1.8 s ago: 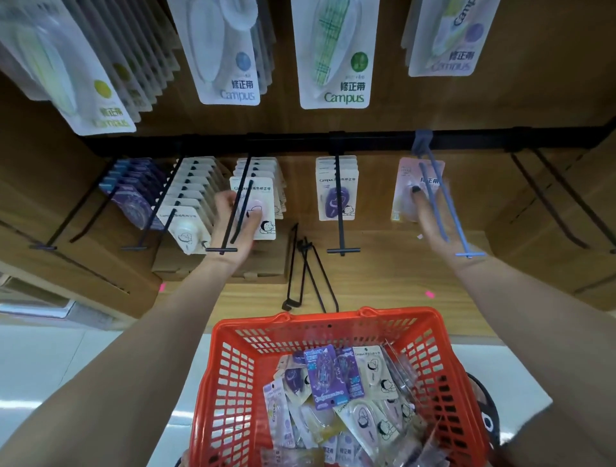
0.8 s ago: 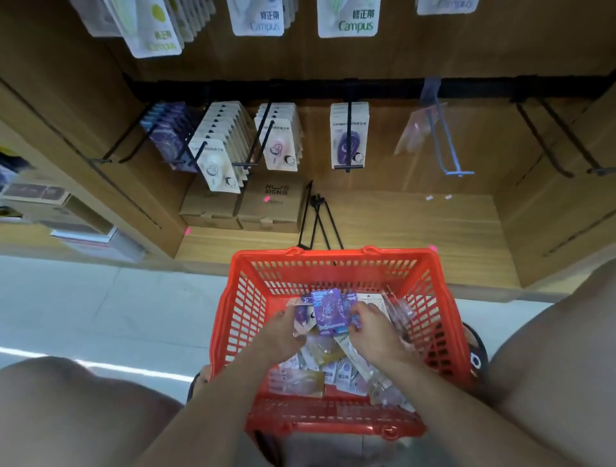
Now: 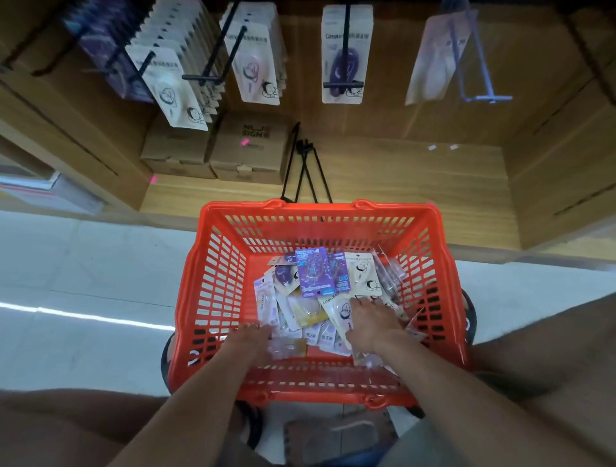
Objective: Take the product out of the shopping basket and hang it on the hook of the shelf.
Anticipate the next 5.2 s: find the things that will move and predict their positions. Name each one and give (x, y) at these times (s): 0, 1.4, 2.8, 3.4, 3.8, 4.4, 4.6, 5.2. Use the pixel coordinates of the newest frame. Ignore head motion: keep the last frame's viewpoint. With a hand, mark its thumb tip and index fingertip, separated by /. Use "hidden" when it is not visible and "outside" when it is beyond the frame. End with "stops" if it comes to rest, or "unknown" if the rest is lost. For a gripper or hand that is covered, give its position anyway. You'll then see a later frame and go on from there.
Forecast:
pink and yellow correction tape pack: (281, 348) hidden hidden hidden hidden (369, 181) (429, 162) (446, 142)
pink and yellow correction tape pack: (306, 308) (314, 312) (273, 283) (276, 281) (276, 267) (275, 240) (322, 179) (338, 184)
white correction tape pack with pink dispenser: (345, 316) (342, 327) (318, 281) (300, 254) (289, 251) (311, 217) (299, 202) (315, 206)
left hand: (272, 355)/(269, 331) (300, 316)/(299, 319) (254, 282)/(245, 290) (267, 243)/(283, 250) (293, 215)/(287, 220) (320, 182)/(325, 184) (307, 169)/(313, 173) (319, 179)/(322, 173)
right hand: (350, 328)/(353, 295) (349, 310)/(351, 309) (321, 278)/(313, 272) (304, 246)/(300, 245) (293, 232)/(285, 227) (371, 188)/(362, 172) (427, 163)/(427, 155) (452, 144)/(448, 140)

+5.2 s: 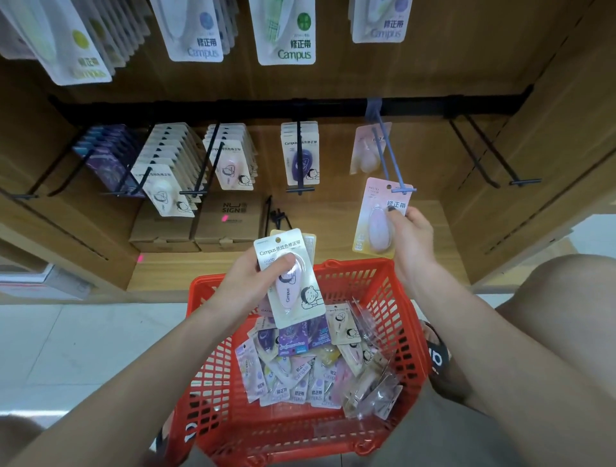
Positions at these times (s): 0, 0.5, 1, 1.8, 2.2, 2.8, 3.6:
pink and yellow correction tape pack: (381, 218) (374, 188) (372, 155) (368, 152) stops
pink and yellow correction tape pack: (306, 255) (310, 248) (308, 235) (308, 237) (328, 245) (372, 244) (384, 214)
white correction tape pack with pink dispenser: (290, 277) (292, 268) (290, 254) (293, 269) (285, 274) (231, 245) (211, 228)
left hand: (291, 254)/(293, 248) (293, 245)/(295, 240) (289, 232)/(290, 228) (275, 251)/(274, 251) (276, 260)/(262, 254) (228, 229)/(220, 227) (204, 213)/(199, 208)
right hand: (389, 215)/(384, 213) (377, 183)/(375, 193) (386, 188)/(387, 186) (310, 263)/(302, 247) (335, 270)/(326, 244) (376, 229)/(373, 218) (388, 198)/(386, 189)

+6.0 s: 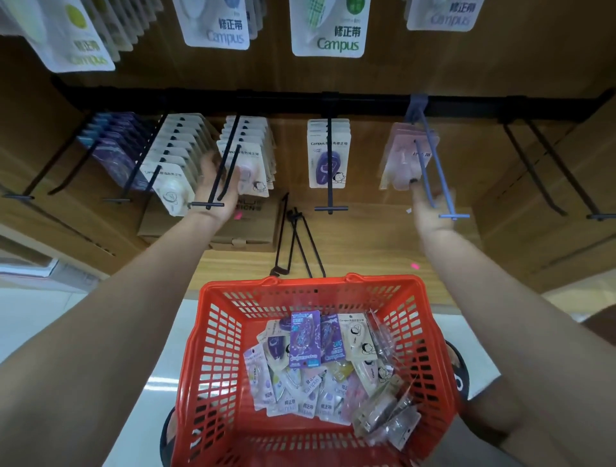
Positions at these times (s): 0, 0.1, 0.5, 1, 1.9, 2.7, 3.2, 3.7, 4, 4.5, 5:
purple patterned correction tape pack: (331, 338) (331, 338) (331, 338) (331, 338) (313, 334) (329, 360) (286, 346) (237, 315) (205, 303) (62, 237) (76, 195)
purple patterned correction tape pack: (305, 339) (305, 339) (305, 339) (305, 339) (291, 341) (307, 351) (263, 340) (188, 303) (136, 303) (44, 314) (51, 298)
white correction tape pack with purple dispenser: (276, 348) (276, 348) (276, 348) (276, 348) hidden (278, 334) (236, 296) (169, 256) (123, 253) outside (10, 279)

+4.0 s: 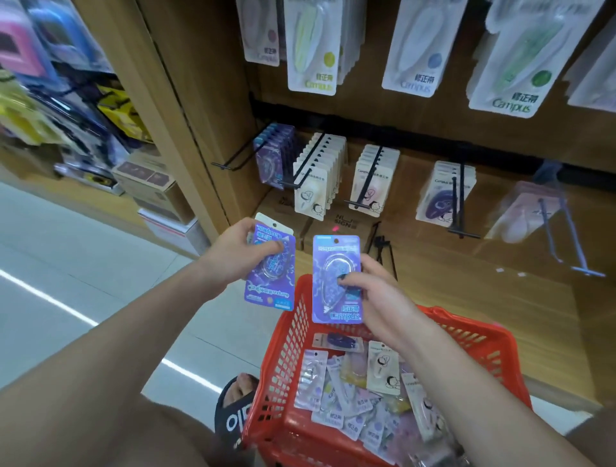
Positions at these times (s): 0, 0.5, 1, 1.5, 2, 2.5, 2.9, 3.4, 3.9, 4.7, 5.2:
purple patterned correction tape pack: (337, 279) (242, 200) (246, 175) (249, 160) (249, 160) (249, 160) (249, 160) (249, 160) (249, 160) hidden hidden
purple patterned correction tape pack: (270, 267) (205, 251) (212, 241) (220, 230) (224, 225) (242, 233) (247, 241) (240, 201) (239, 193) (265, 173) (262, 172)
white correction tape pack with purple dispenser: (274, 225) (192, 209) (195, 220) (198, 230) (201, 240) (199, 250) (210, 254) (211, 231) (203, 230) (229, 228) (334, 267)
left hand: (284, 241)/(270, 234) (219, 225)/(196, 223) (223, 216)/(200, 215) (227, 205)/(207, 204) (223, 206)/(203, 210) (218, 208)/(214, 224) (233, 219)/(226, 223) (221, 212)/(212, 216) (204, 216)/(197, 217) (237, 214)/(229, 212) (338, 260)/(339, 249)
right hand: (337, 280)/(333, 262) (248, 210)/(252, 200) (253, 180)/(260, 185) (246, 199)/(251, 219) (241, 245)/(236, 227) (266, 224)/(260, 212) (257, 215)/(257, 219) (234, 213)/(246, 186) (233, 205)/(239, 190) (249, 184)/(268, 195) (340, 248)/(331, 250)

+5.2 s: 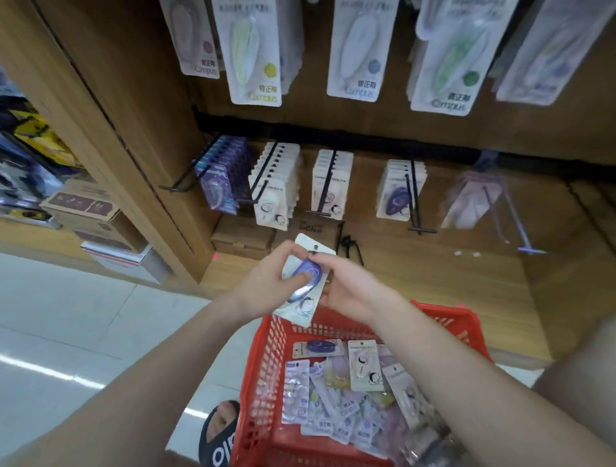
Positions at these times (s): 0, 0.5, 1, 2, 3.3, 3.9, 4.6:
white correction tape pack with purple dispenser: (304, 279) (388, 240) (408, 255) (403, 214) (401, 199) stops
white correction tape pack with pink dispenser: (408, 393) (408, 393) (408, 393) (408, 393) (408, 393) (404, 384) (388, 395)
left hand: (307, 272)/(306, 261) (366, 242)/(352, 207) (385, 239)/(389, 194) (412, 232)/(386, 172) (374, 225)/(367, 195) (350, 373)/(339, 351) (365, 385)/(354, 371)
right hand: (308, 258)/(299, 262) (390, 246)/(391, 229) (408, 262)/(409, 238) (406, 212)/(409, 202) (409, 224)/(431, 211) (408, 398)/(408, 381) (399, 406)/(403, 372)

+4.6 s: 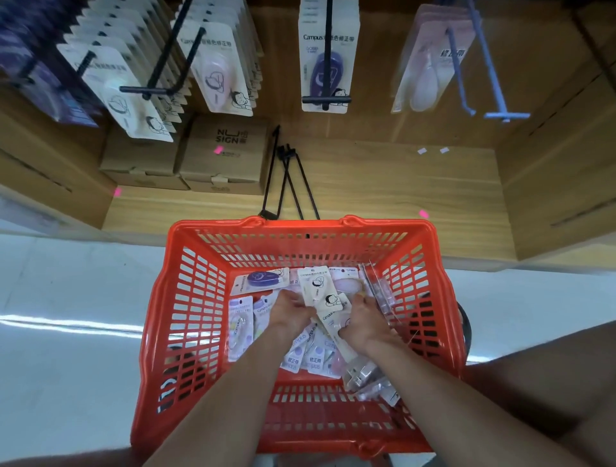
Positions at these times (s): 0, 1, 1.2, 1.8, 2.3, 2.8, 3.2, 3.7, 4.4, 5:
white correction tape pack with purple dispenser: (260, 280) (260, 280) (260, 280) (265, 276) (253, 288) (266, 283) (282, 278) (313, 267) (309, 221) (328, 173)
white correction tape pack with pink dispenser: (338, 321) (299, 342) (301, 337) (326, 330) (343, 307) (290, 312) (275, 317) (243, 284) (212, 258) (187, 233)
white correction tape pack with white dispenser: (319, 289) (273, 351) (268, 324) (297, 327) (312, 291) (253, 270) (239, 268) (210, 253) (188, 219) (173, 195)
left hand: (312, 314)/(300, 301) (269, 292)/(281, 296) (263, 283)/(267, 283) (257, 275)/(259, 274) (232, 290)/(240, 279) (291, 270)/(283, 252) (276, 257)/(270, 243) (263, 213)/(240, 200) (251, 209)/(223, 188) (240, 197)/(200, 161)
right hand: (348, 330)/(355, 294) (299, 337)/(294, 323) (302, 333)/(296, 321) (322, 333)/(318, 315) (341, 297)/(329, 290) (298, 290)/(282, 276) (284, 279)/(280, 256) (287, 255)/(267, 240) (305, 231)/(302, 200) (327, 188)/(330, 157)

